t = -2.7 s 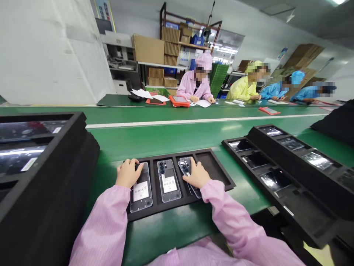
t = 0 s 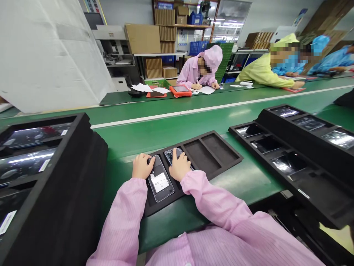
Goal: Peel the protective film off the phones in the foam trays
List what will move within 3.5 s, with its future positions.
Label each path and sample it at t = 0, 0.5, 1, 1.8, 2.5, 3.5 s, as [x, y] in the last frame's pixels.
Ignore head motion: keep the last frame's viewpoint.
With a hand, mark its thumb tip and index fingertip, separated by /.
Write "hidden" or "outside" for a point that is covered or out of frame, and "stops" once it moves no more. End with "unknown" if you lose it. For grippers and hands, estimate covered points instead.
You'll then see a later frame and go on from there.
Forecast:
blue phone with white label: [159, 178] [159, 178] [159, 178] [158, 179] [158, 167] [175, 142]
blue phone with white label: [178, 168] [178, 168] [178, 168] [178, 168] [183, 159] [188, 146]
blue phone with white label: [178, 166] [179, 166] [180, 165] [179, 167] [192, 157] [187, 137]
blue phone with white label: [178, 163] [178, 163] [178, 164] [179, 165] [183, 152] [176, 146]
left hand: [153, 158]/[153, 160] [153, 157]/[153, 160] [153, 158]/[152, 160] [153, 157]/[152, 161] [154, 143]/[154, 147] [166, 145]/[172, 140]
right hand: [172, 166]/[176, 148] [170, 170]/[176, 146] [170, 170]/[173, 146] [165, 167]/[180, 143] [175, 148]/[186, 127] [172, 172]/[192, 143]

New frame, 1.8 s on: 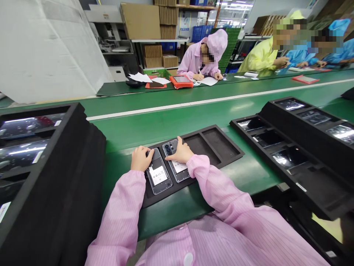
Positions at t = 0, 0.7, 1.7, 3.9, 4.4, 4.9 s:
blue phone with white label: [158, 171] [157, 160] [174, 134] [174, 152] [180, 155] [182, 159]
blue phone with white label: [178, 162] [181, 152] [184, 143] [187, 144] [191, 145] [192, 150]
blue phone with white label: [178, 160] [182, 148] [178, 141] [180, 150] [186, 152] [189, 157]
blue phone with white label: [179, 158] [183, 145] [176, 139] [176, 152] [183, 153] [185, 158]
left hand: [152, 150]/[152, 154] [153, 136]/[153, 140] [166, 137]/[172, 133] [195, 163]/[177, 132] [199, 170]/[173, 134] [201, 171]/[183, 134]
right hand: [165, 160]/[179, 136] [175, 141]/[186, 120] [171, 165]/[192, 136] [182, 152]/[182, 158] unknown

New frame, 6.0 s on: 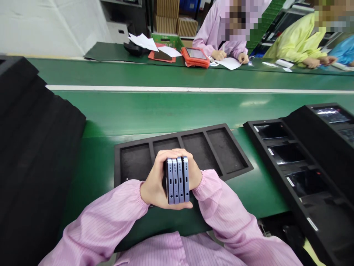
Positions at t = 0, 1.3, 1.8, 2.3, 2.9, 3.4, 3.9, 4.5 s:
blue phone with white label: [170, 181] [168, 184] [169, 180] [167, 180] [171, 192] [169, 186] [171, 195] [169, 192]
blue phone with white label: [186, 180] [185, 182] [185, 179] [184, 180] [188, 190] [187, 185] [189, 191] [186, 191]
blue phone with white label: [180, 180] [179, 183] [179, 179] [178, 180] [182, 191] [181, 185] [183, 192] [180, 192]
blue phone with white label: [175, 181] [174, 183] [174, 180] [172, 181] [177, 192] [175, 186] [177, 194] [175, 192]
left hand: [196, 211]/[181, 157] [195, 214]/[180, 159] [196, 211]/[182, 156] [193, 198]/[178, 155] [199, 207]/[181, 162] [199, 204]/[181, 157] [199, 216]/[184, 179] [193, 211]/[191, 183]
right hand: [166, 190]/[175, 156] [165, 193]/[173, 159] [166, 192]/[174, 156] [165, 202]/[172, 159] [165, 187]/[172, 169] [165, 190]/[171, 168] [168, 204]/[172, 167] [164, 192]/[171, 165]

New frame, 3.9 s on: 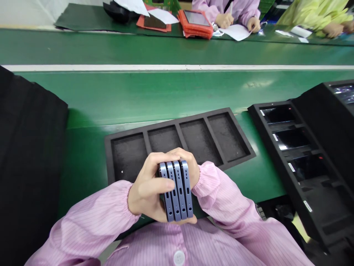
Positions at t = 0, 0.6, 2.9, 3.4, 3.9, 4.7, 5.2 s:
blue phone with white label: [166, 194] [165, 189] [164, 183] [166, 186] [165, 163] [158, 154] [159, 148]
blue phone with white label: [188, 189] [185, 187] [182, 176] [185, 184] [183, 162] [174, 151] [174, 145]
blue phone with white label: [180, 191] [178, 187] [176, 177] [179, 184] [177, 162] [169, 152] [169, 146]
blue phone with white label: [174, 192] [172, 188] [170, 179] [173, 185] [171, 163] [163, 153] [164, 147]
left hand: [200, 219]/[182, 180] [192, 208]/[191, 181] [192, 203]/[166, 160] [194, 221]/[157, 159] [189, 201]/[170, 138] [184, 183]/[165, 127] [185, 175]/[166, 120]
right hand: [165, 200]/[168, 160] [161, 186]/[168, 158] unknown

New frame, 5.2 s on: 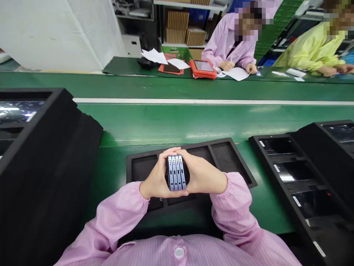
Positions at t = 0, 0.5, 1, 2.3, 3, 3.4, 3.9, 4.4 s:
blue phone with white label: [171, 173] [170, 177] [170, 178] [168, 175] [171, 180] [172, 180] [173, 181] [170, 178]
blue phone with white label: [182, 172] [182, 176] [181, 177] [180, 174] [182, 179] [183, 180] [184, 181] [182, 178]
blue phone with white label: [178, 172] [178, 177] [178, 177] [176, 174] [178, 180] [179, 180] [180, 181] [178, 178]
blue phone with white label: [174, 173] [174, 177] [173, 177] [172, 175] [175, 180] [175, 180] [177, 181] [174, 179]
left hand: [189, 197]/[177, 155] [186, 203]/[178, 157] [187, 203]/[178, 159] [185, 194]/[175, 158] [185, 200]/[178, 162] [187, 207]/[179, 165] [188, 207]/[181, 167] [184, 200]/[177, 160]
right hand: [174, 190]/[170, 156] [174, 193]/[170, 159] [175, 191]/[169, 160] [176, 164]/[171, 158] [178, 165]/[174, 161] [168, 200]/[170, 157] [168, 201]/[171, 161] [177, 154]/[169, 159]

